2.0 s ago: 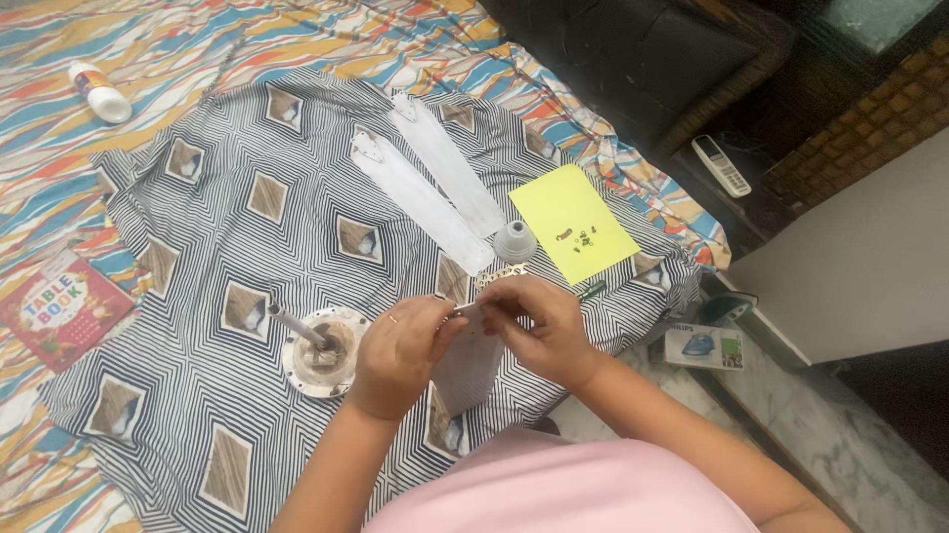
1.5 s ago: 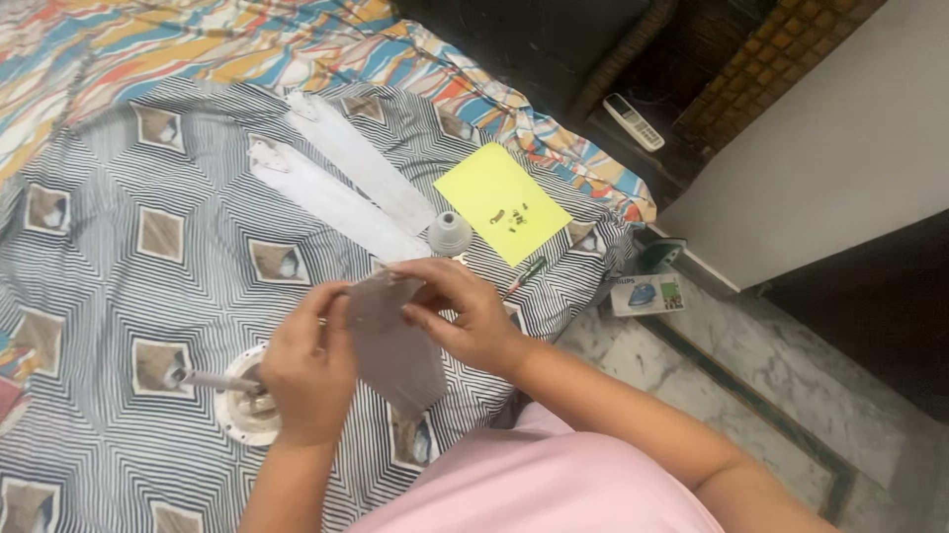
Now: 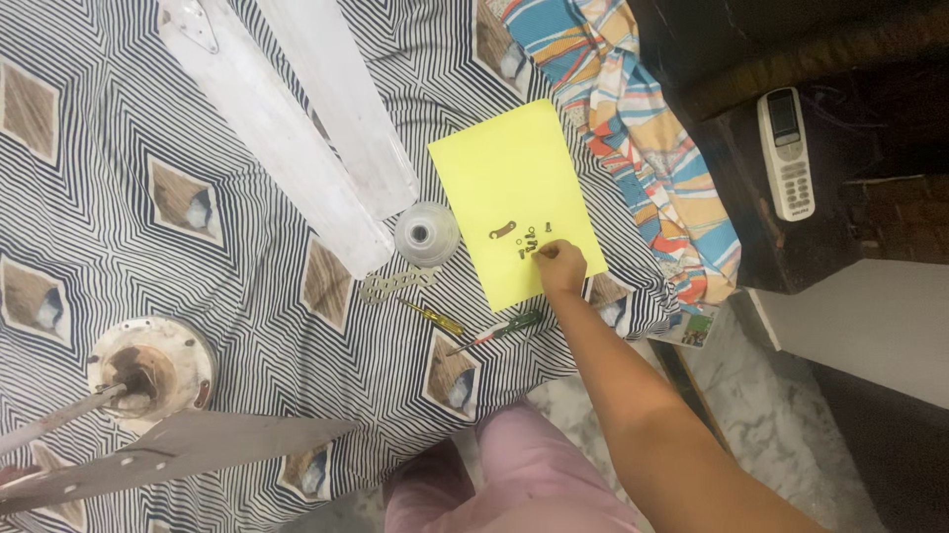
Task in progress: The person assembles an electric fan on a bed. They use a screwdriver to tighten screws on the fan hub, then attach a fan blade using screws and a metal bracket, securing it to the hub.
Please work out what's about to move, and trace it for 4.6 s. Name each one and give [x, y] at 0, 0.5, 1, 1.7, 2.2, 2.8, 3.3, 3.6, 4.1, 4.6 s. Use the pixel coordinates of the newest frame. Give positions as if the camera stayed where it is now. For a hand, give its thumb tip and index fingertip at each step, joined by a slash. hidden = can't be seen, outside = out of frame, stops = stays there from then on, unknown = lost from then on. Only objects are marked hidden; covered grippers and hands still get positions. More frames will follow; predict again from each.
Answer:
white fan blade: hidden hidden [205, 464] outside outside outside outside outside outside outside
small screw with washer: hidden hidden hidden [344, 361] outside outside outside outside outside hidden
right hand: [534, 255]/[542, 254] [536, 256]/[536, 253] [524, 260]/[532, 260] [361, 362]/[352, 347] outside outside outside outside outside outside

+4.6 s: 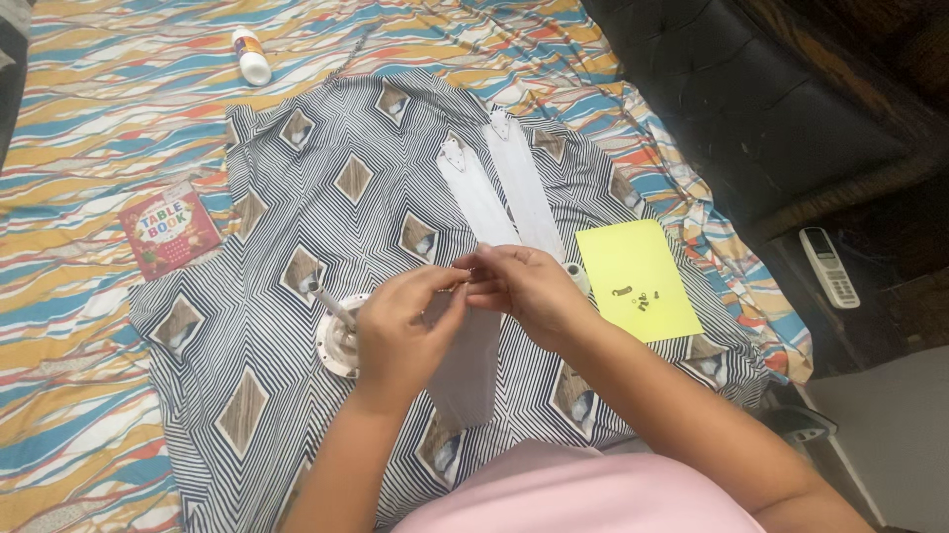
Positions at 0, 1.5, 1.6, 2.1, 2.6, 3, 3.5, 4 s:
left hand: [462, 291]/[457, 273] [472, 288]/[472, 272] [473, 287]/[472, 269] [475, 289]/[477, 273] [474, 291]/[476, 274] [469, 290]/[468, 276] [468, 304]/[475, 280] [437, 308]/[432, 278]
right hand: [487, 247]/[461, 265] [488, 274]/[480, 259] [489, 275]/[484, 260] [496, 277]/[491, 261] [493, 288]/[493, 262] [488, 295]/[489, 278] [495, 289]/[492, 278] [502, 286]/[501, 276]

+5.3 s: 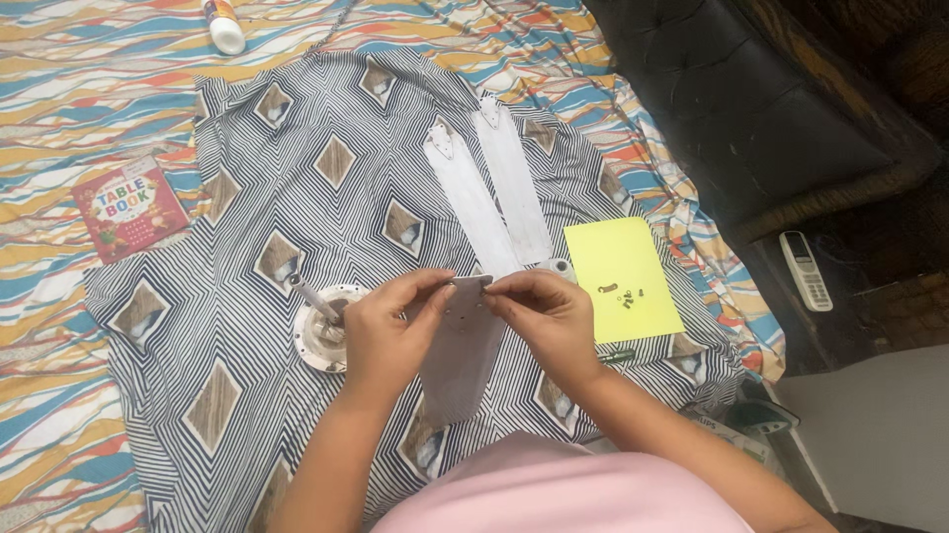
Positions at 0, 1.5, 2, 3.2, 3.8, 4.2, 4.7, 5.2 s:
white fan blade: [461, 348] [458, 354] [449, 358] [521, 428] [495, 413] [424, 384] [433, 393] [471, 410]
small screw with washer: [485, 292] [480, 289] [468, 313] [540, 412] [509, 389] [419, 341] [405, 361] [434, 372]
right hand: [495, 302]/[492, 291] [488, 297]/[496, 272] [479, 322]/[482, 295] [539, 412]/[531, 389] [508, 393]/[505, 377] [442, 360]/[437, 345] [422, 370]/[423, 366] [449, 374]/[451, 377]

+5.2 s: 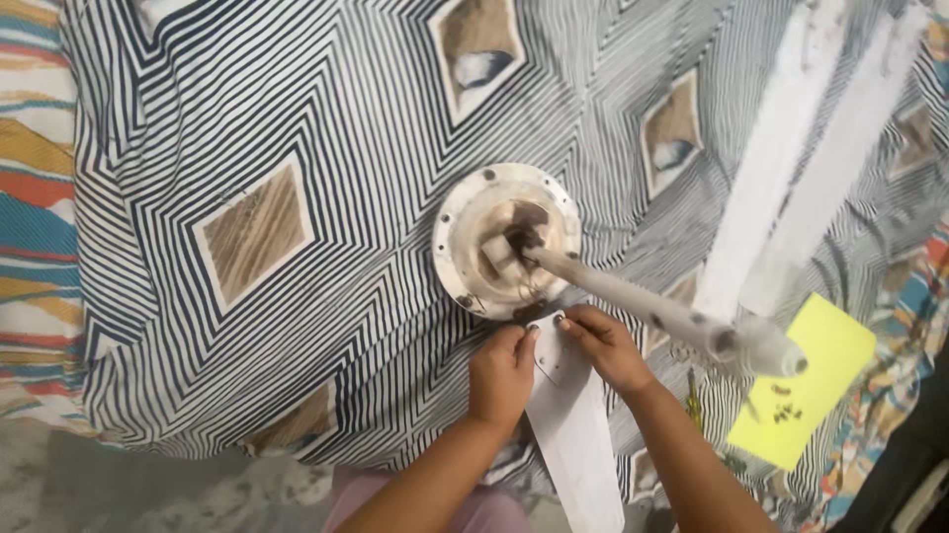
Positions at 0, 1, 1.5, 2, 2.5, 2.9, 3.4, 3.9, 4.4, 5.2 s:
white fan blade: [574, 437] [553, 375] [560, 367] [558, 364] [566, 367] [570, 397] [591, 442] [593, 451] stops
yellow screwdriver: [692, 403] [692, 403] [692, 403] [692, 403] [692, 403] [692, 403] [692, 403] [692, 403] [718, 423] [648, 384]
small screw with washer: [559, 320] [554, 299] [570, 302] [561, 299] [565, 297] [557, 301] [547, 306] stops
left hand: [534, 332]/[525, 338] [529, 310]/[521, 317] [530, 307]/[523, 312] [529, 306]/[523, 310] [532, 302]/[532, 311] [528, 304]/[524, 313] [532, 316]/[523, 326] [521, 327]/[513, 335] [518, 322]/[511, 328] [520, 319]/[511, 325]
right hand: [566, 328]/[560, 323] [566, 310]/[565, 311] [587, 313]/[582, 308] [577, 305]/[578, 289] [581, 302]/[577, 293] [565, 302]/[565, 301] [575, 309]/[578, 305] [682, 502]/[688, 488] [715, 448]/[726, 431] [662, 404]/[671, 387]

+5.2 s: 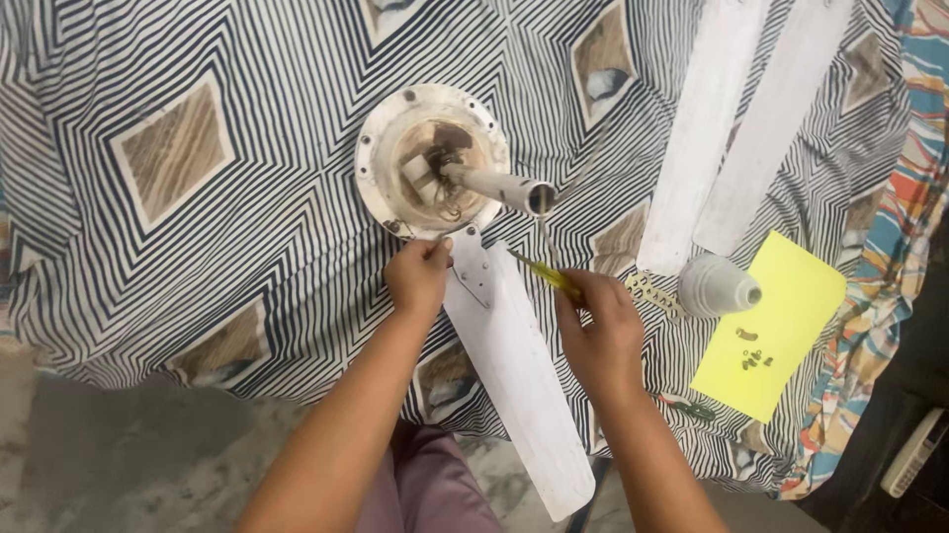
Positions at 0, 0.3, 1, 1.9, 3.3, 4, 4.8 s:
yellow screwdriver: [549, 274] [505, 254] [490, 244] [492, 238] [496, 243] [487, 242] [489, 234]
right hand: [561, 293]/[568, 274] [519, 272]/[519, 252] [505, 261]/[510, 245] [495, 251]/[522, 244] [500, 247]/[533, 257] [484, 252]/[517, 255] [495, 243]/[523, 251]

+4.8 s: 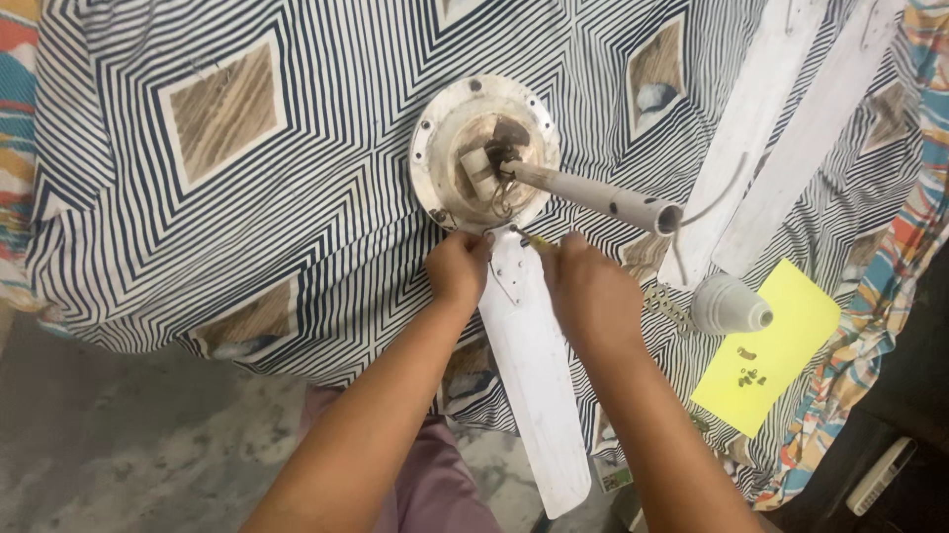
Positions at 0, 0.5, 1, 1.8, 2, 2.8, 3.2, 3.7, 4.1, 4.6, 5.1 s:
left hand: [490, 236]/[482, 247] [489, 236]/[481, 247] [488, 235]/[480, 244] [490, 236]/[482, 246] [491, 233]/[483, 244] [489, 241]/[481, 249] [489, 244]/[479, 249] [489, 245]/[478, 253] [493, 240]/[483, 247] [489, 243]/[479, 250] [495, 267]/[473, 256]

